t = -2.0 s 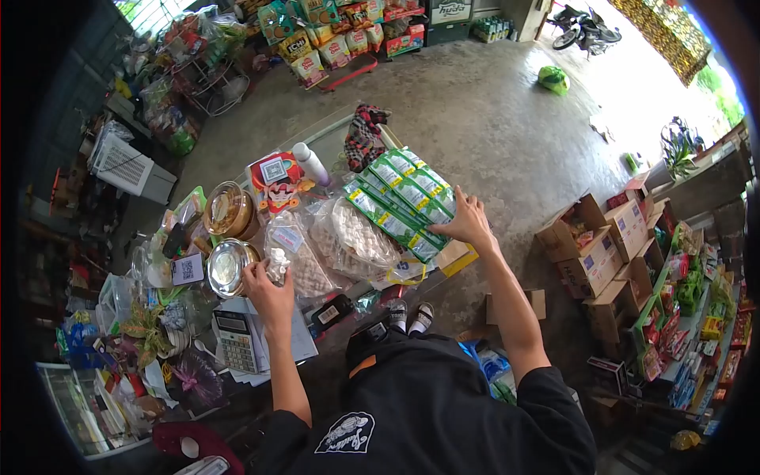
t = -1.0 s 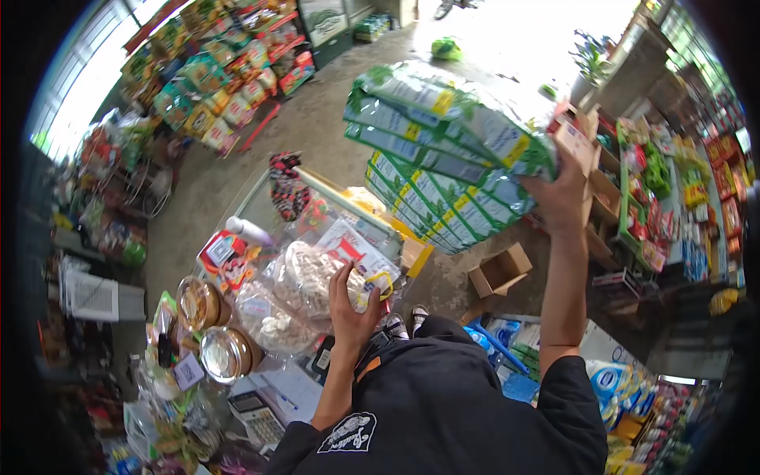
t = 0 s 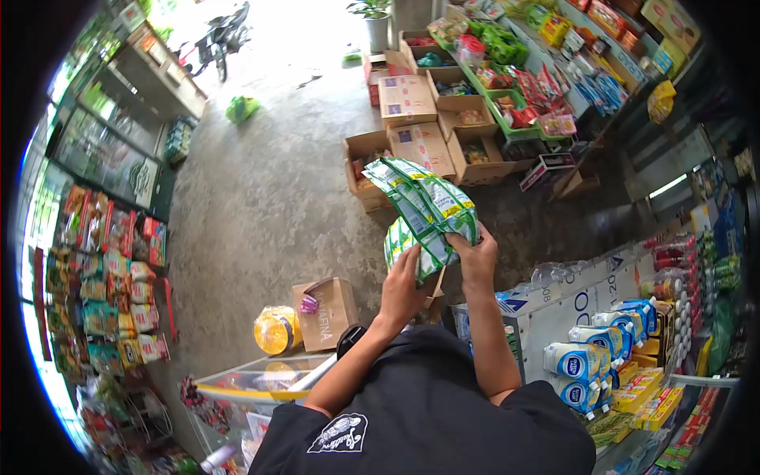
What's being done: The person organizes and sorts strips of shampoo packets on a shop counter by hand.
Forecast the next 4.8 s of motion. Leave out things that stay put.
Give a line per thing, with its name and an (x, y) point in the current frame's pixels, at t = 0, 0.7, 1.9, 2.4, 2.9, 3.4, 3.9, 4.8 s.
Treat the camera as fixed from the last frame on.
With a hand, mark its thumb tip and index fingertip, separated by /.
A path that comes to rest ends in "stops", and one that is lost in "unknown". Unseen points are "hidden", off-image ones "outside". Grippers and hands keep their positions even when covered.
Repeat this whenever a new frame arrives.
large sheet of green-and-white shampoo sachets: (427, 211) (484, 153) (455, 96) (516, 117) (579, 146) (608, 137) (610, 130) (635, 81)
left hand: (430, 281)/(417, 244) (425, 126)/(440, 128) (430, 87)/(437, 90) (491, 95)/(512, 99) (564, 109)/(583, 113) (567, 119)/(585, 122) (565, 109)/(583, 111) (599, 86)/(603, 72)
right hand: (449, 233)/(454, 222) (502, 178)/(482, 181) (491, 90)/(494, 95) (562, 155)/(559, 166) (582, 179)/(570, 179) (639, 143)/(636, 144) (643, 136)/(641, 141) (668, 47)/(668, 56)

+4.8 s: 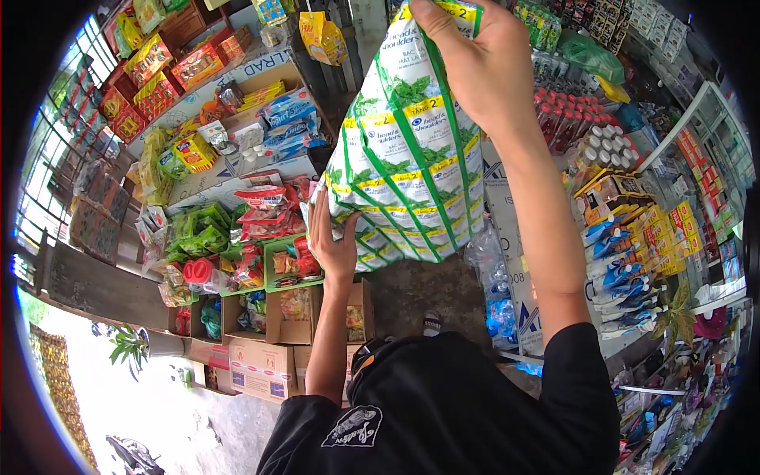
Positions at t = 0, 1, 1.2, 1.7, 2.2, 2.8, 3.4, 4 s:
large sheet of green-and-white shampoo sachets: (406, 166) (476, 235) (473, 233) (431, 241) (418, 244) (424, 242) (353, 245) (247, 280)
single strip of green-and-white shampoo sachets: hidden hidden hidden hidden hidden (483, 187) (476, 200) (470, 217)
left hand: (353, 212)/(328, 192) (504, 187)/(496, 161) (501, 185)/(483, 180) (466, 182)/(450, 184) (450, 177)/(446, 171) (446, 177)/(442, 167) (272, 133)/(274, 123) (41, 233)/(45, 218)
right hand: (412, 1)/(414, 22) (497, 163)/(497, 162) (502, 171)/(505, 173) (479, 171)/(477, 176) (460, 144)/(462, 156) (491, 123)/(492, 129) (524, 135)/(526, 142) (550, 132)/(558, 136)

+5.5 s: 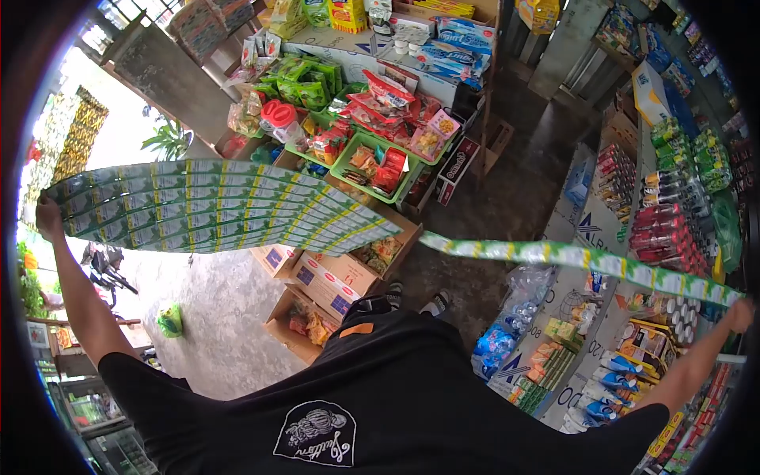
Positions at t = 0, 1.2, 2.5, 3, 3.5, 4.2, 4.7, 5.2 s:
large sheet of green-and-white shampoo sachets: (220, 208) (291, 280) (521, 323) (490, 310) (502, 299) (505, 295) (469, 269) (410, 230)
single strip of green-and-white shampoo sachets: (582, 259) (573, 311) (581, 311) (518, 336) (587, 305) (535, 325) (539, 294) (533, 275)
left hand: (45, 175)/(44, 182) (101, 172)/(114, 137) (574, 309)/(605, 267) (549, 290)/(550, 270) (543, 275)/(554, 262) (541, 276)/(549, 264) (501, 252)/(491, 229) (383, 168)/(329, 134)

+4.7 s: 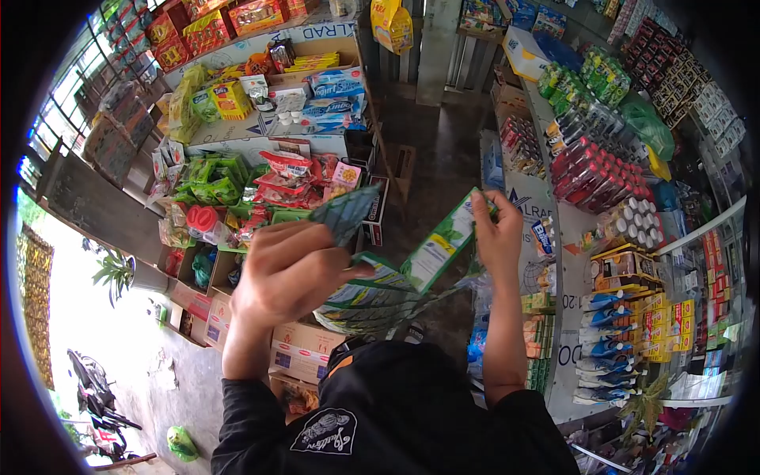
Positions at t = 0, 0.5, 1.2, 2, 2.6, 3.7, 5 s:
large sheet of green-and-white shampoo sachets: (366, 297) (311, 286) (273, 310) (267, 313) (300, 309) hidden (398, 265)
single strip of green-and-white shampoo sachets: (457, 289) (454, 274) (403, 260) (418, 218) (366, 284) hidden (570, 277)
left hand: (366, 275)/(336, 264) (248, 255)/(206, 248) (238, 302)/(193, 288) (254, 296)/(206, 281) (322, 261)/(285, 233) unknown
right hand: (475, 194)/(473, 207) (462, 200)/(460, 213) (422, 198)/(415, 194) (405, 120)/(396, 108) (337, 199)/(313, 178) unknown

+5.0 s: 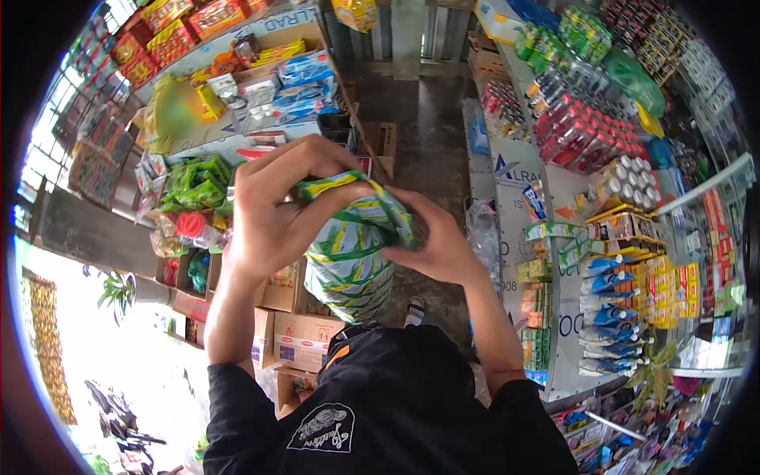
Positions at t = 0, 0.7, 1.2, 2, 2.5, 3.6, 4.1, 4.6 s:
large sheet of green-and-white shampoo sachets: (351, 252) (326, 269) (324, 266) (322, 272) (325, 250) (336, 227) (354, 237) (357, 247)
left hand: (359, 190)/(330, 183) (333, 188)/(311, 183) (340, 186)/(307, 188) (339, 172)/(302, 180) (326, 154)/(312, 138) (350, 96)/(313, 104) (383, 123)/(354, 104) (369, 146)/(351, 121)
right hand: (389, 249)/(391, 201) (354, 224)/(350, 197) (375, 193)/(359, 181) (352, 206)/(341, 176) (375, 245)/(380, 188) (400, 211)/(403, 189) (425, 211)/(422, 201) (421, 233)/(415, 221)

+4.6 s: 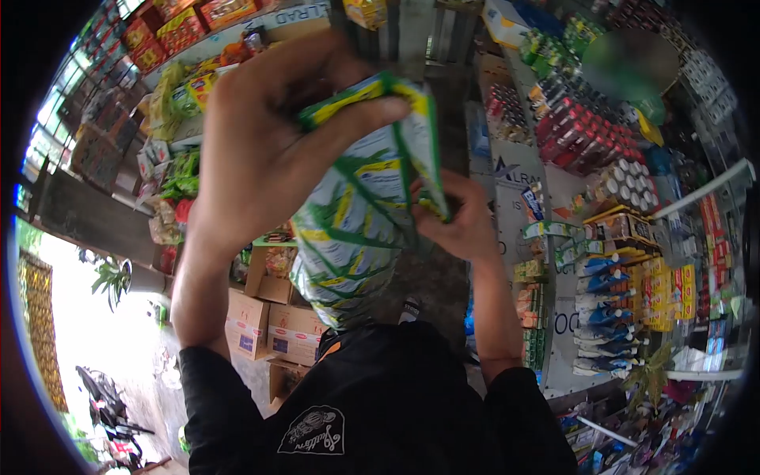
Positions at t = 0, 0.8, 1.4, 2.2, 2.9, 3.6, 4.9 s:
large sheet of green-and-white shampoo sachets: (359, 214) (526, 273) (713, 265) (715, 230) (685, 256) (668, 252) (666, 243)
left hand: (377, 107)/(362, 85) (605, 249)/(596, 228) unknown
right hand: (420, 211)/(415, 199) (519, 291)/(525, 287) (716, 284)/(714, 278) (698, 266)/(701, 262) (682, 280)/(684, 280) stops

